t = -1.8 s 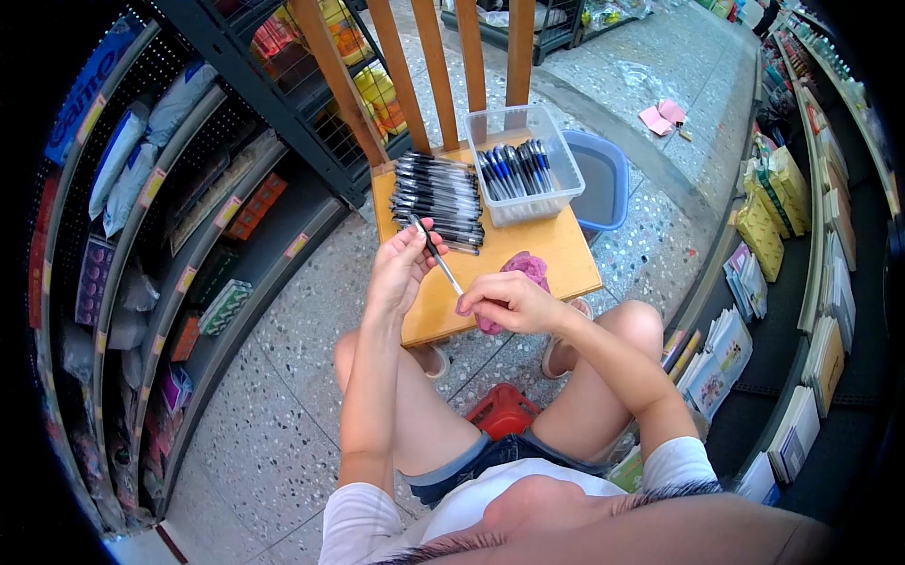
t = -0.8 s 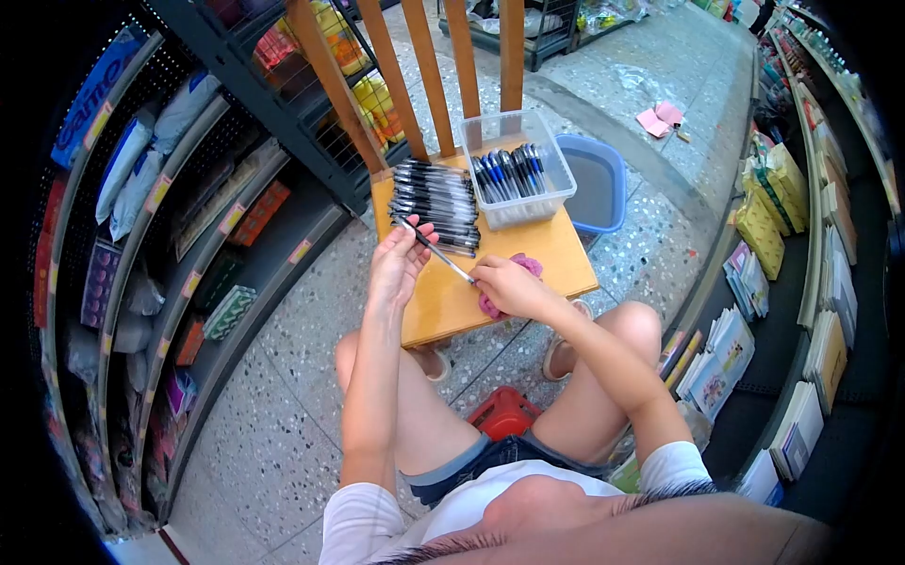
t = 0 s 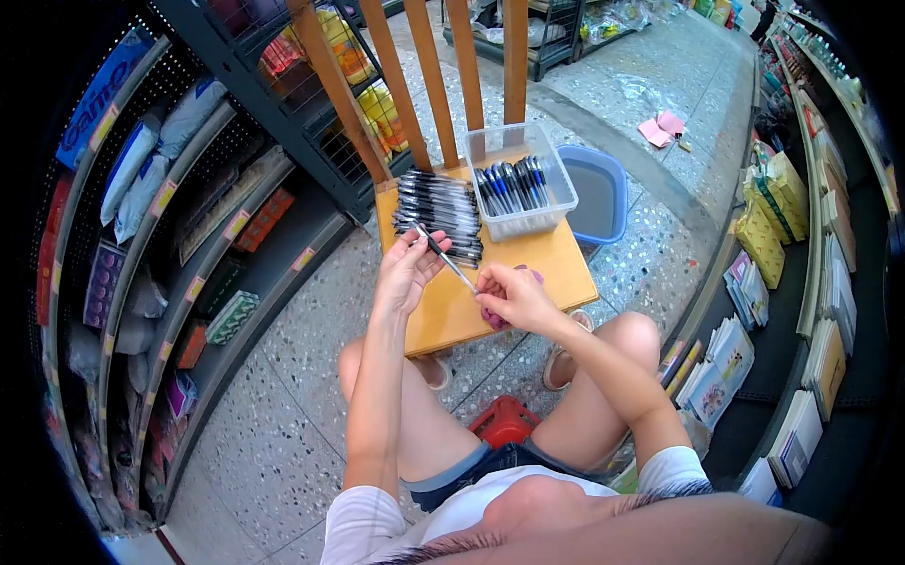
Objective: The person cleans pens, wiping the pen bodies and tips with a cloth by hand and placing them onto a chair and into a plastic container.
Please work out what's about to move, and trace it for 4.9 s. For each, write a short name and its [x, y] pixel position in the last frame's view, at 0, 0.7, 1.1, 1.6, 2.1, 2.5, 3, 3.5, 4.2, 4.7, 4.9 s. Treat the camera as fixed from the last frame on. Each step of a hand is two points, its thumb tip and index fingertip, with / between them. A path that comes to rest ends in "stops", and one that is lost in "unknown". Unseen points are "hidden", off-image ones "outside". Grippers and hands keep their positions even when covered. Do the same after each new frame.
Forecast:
black pen with clear barrel: [447, 260] [489, 181] [524, 156] hidden hidden hidden hidden hidden hidden hidden hidden
blue pen with clear barrel: hidden hidden hidden hidden hidden hidden [446, 258] [442, 264] [438, 279] [421, 297] [458, 287]
left hand: [421, 238]/[424, 226] [454, 153]/[465, 150] [503, 130]/[509, 133] [511, 141]/[517, 159] [516, 142]/[510, 159] [516, 138]/[513, 154] [414, 236]/[417, 239] [443, 262]/[422, 269] [429, 269]/[421, 270] [423, 293]/[414, 280] [459, 287]/[464, 270]
right hand: [482, 296]/[486, 288] [512, 236]/[508, 226] [536, 199]/[544, 203] [520, 189]/[549, 203] [514, 195]/[543, 206] [525, 197]/[544, 202] [481, 285]/[490, 269] [486, 305]/[490, 288] [499, 296]/[503, 294] [489, 284]/[486, 277] [497, 260]/[490, 252]

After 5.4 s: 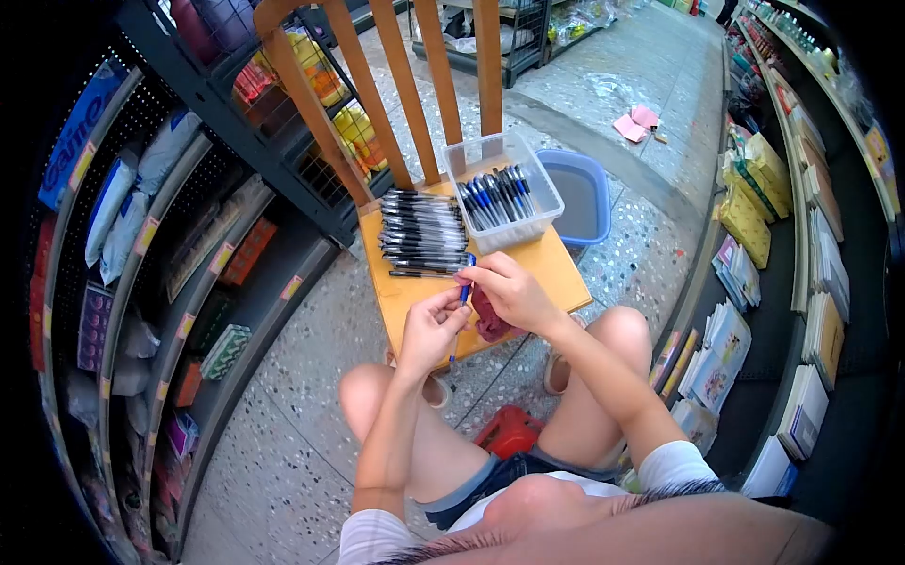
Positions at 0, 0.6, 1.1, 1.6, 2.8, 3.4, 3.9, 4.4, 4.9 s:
pink cloth: [489, 314] [487, 322] [500, 306] [488, 316] [493, 311] [489, 288] [492, 286] [481, 290] [481, 316]
blue pen with clear barrel: [462, 299] [457, 300] [474, 302] [466, 302] [474, 297] [500, 276] [497, 272] [492, 293] [484, 290]
left hand: [467, 309]/[469, 291] [463, 311]/[462, 292] [477, 315]/[484, 299] [468, 304]/[476, 289] [477, 299]/[466, 291] [510, 320]/[508, 313] [501, 319]/[506, 312] [496, 318]/[504, 310] [456, 288]/[463, 282]
right hand: [481, 284]/[468, 274] [476, 297]/[462, 281] [490, 264]/[477, 260] [483, 289]/[469, 274] [483, 274]/[474, 277] [504, 255]/[489, 257] [505, 256]/[487, 264] [493, 269]/[475, 277] [483, 293]/[484, 307]

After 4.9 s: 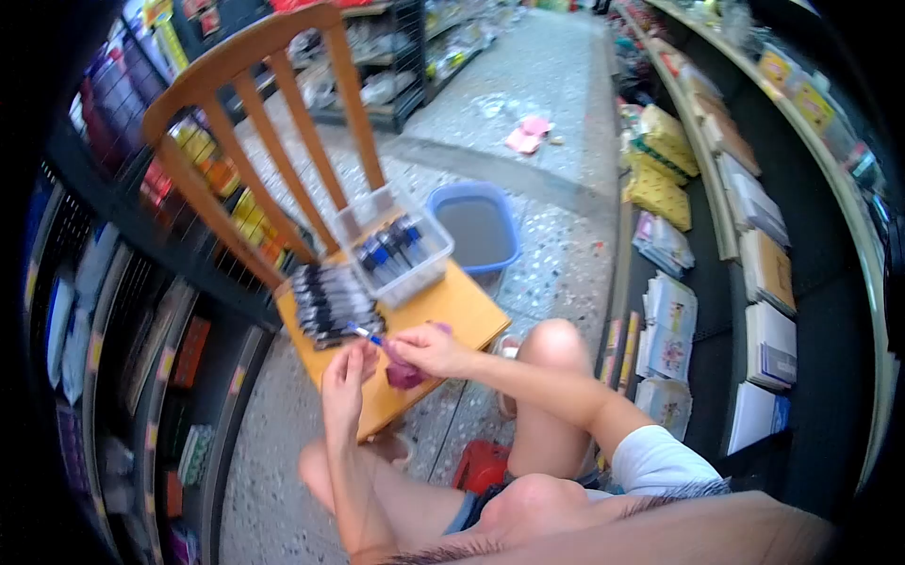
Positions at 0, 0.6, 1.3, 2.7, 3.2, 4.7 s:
pink cloth: [407, 367] [423, 349] [425, 347] [424, 352] [424, 362] [427, 373]
blue pen with clear barrel: [387, 346] [364, 359] [339, 358] [332, 365] [344, 361] [346, 321]
left hand: [366, 350]/[373, 342] [347, 345]/[346, 337] [323, 347]/[321, 336] [317, 348]/[313, 342] [330, 349]/[318, 342] [319, 310]/[312, 299]
right hand: [391, 348]/[397, 361] [380, 368]/[378, 376] [381, 379]/[387, 391] [381, 379]/[381, 392] [390, 368]/[397, 374] [401, 345]/[391, 330]

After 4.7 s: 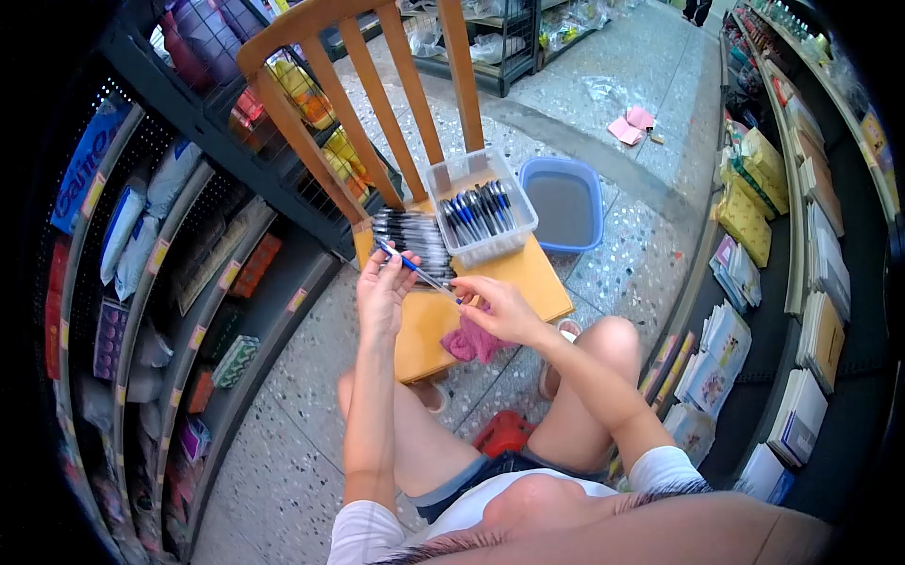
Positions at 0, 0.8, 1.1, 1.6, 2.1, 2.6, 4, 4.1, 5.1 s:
blue pen with clear barrel: [420, 274] [488, 166] [497, 169] [504, 199] [508, 203] [510, 192] hidden hidden hidden
black pen with clear barrel: hidden [427, 275] [427, 275] [427, 275] [427, 275] [427, 275] [411, 295] [412, 296] [399, 306]
left hand: [395, 256]/[391, 244] [463, 155]/[468, 156] [475, 158]/[481, 164] [490, 181]/[490, 186] [493, 184]/[490, 190] [485, 173]/[483, 176] [388, 305]/[392, 298] [388, 307]/[394, 303] [382, 296]/[384, 284]
right hand: [466, 307]/[460, 290] [505, 226]/[507, 218] [507, 217]/[514, 213] [511, 223]/[519, 219] [515, 223]/[518, 220] [515, 219]/[517, 220] [448, 302]/[449, 297] [445, 306]/[449, 301] [450, 332]/[450, 327]

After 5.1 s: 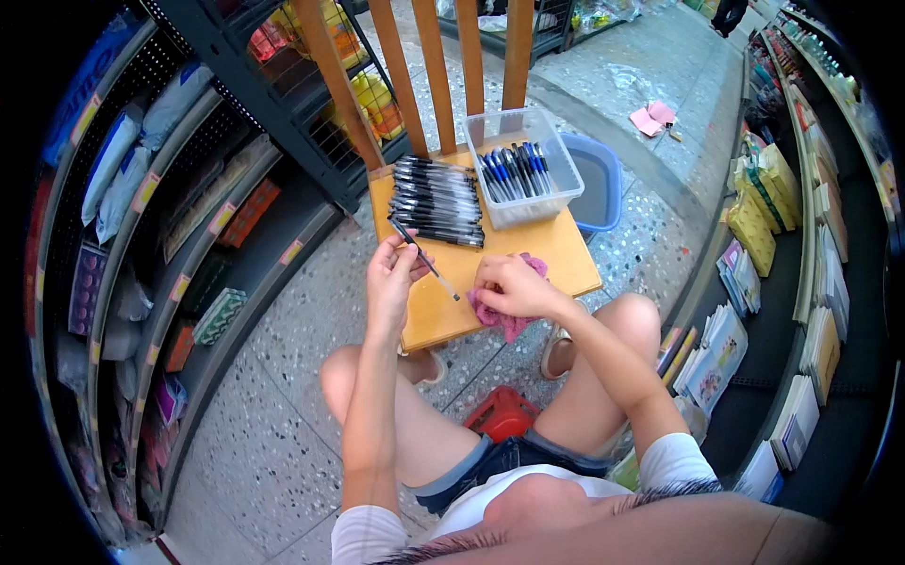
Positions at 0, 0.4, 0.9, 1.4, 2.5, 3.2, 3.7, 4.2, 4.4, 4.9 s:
pink cloth: [508, 305] [536, 268] [513, 280] stops
black pen with clear barrel: [426, 260] [441, 263] [491, 270] [500, 281] [481, 275] [482, 275] [486, 280] [491, 269] stops
left hand: [412, 246]/[414, 233] [429, 244]/[434, 231] [490, 257]/[489, 246] [504, 272]/[501, 261] [493, 272]/[487, 259] [487, 271]/[488, 263] [485, 270]/[497, 267] [489, 273]/[489, 263] [489, 272]/[490, 261] [496, 273]/[504, 270]
right hand: [483, 294]/[482, 289] [541, 217]/[537, 218] [503, 243]/[494, 235] [506, 237]/[501, 225] [497, 245]/[494, 231] [496, 248]/[486, 229] [501, 244]/[491, 234] [502, 241]/[498, 238] [513, 231]/[504, 237] [510, 232]/[498, 228]

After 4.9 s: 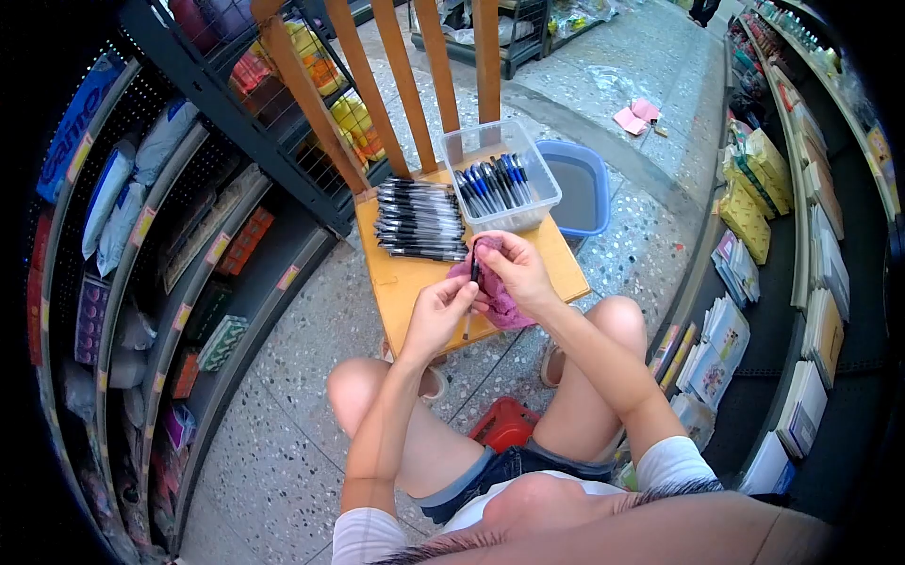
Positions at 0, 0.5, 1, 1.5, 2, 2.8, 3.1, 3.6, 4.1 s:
pink cloth: [496, 294] [488, 296] [489, 292] [496, 294] [490, 302] [494, 296] [487, 296] [477, 304] [484, 297]
black pen with clear barrel: [471, 288] [466, 270] [471, 262] [477, 274] [466, 282] [447, 293] [449, 297] [454, 289] [443, 289]
left hand: [476, 288]/[484, 284] [470, 291]/[475, 284] [473, 289]/[478, 284] [478, 298]/[494, 294] [444, 272]/[447, 266] [434, 265]/[428, 252] [439, 266]/[428, 259] [444, 273]/[438, 255] [434, 270]/[425, 257]
right hand: [485, 247]/[474, 243] [470, 266]/[461, 256] [476, 255]/[467, 255] [485, 251]/[470, 254] [463, 279]/[457, 275] [451, 302]/[448, 306] [453, 308]/[448, 310] [453, 294]/[457, 312] [451, 316]/[446, 312]

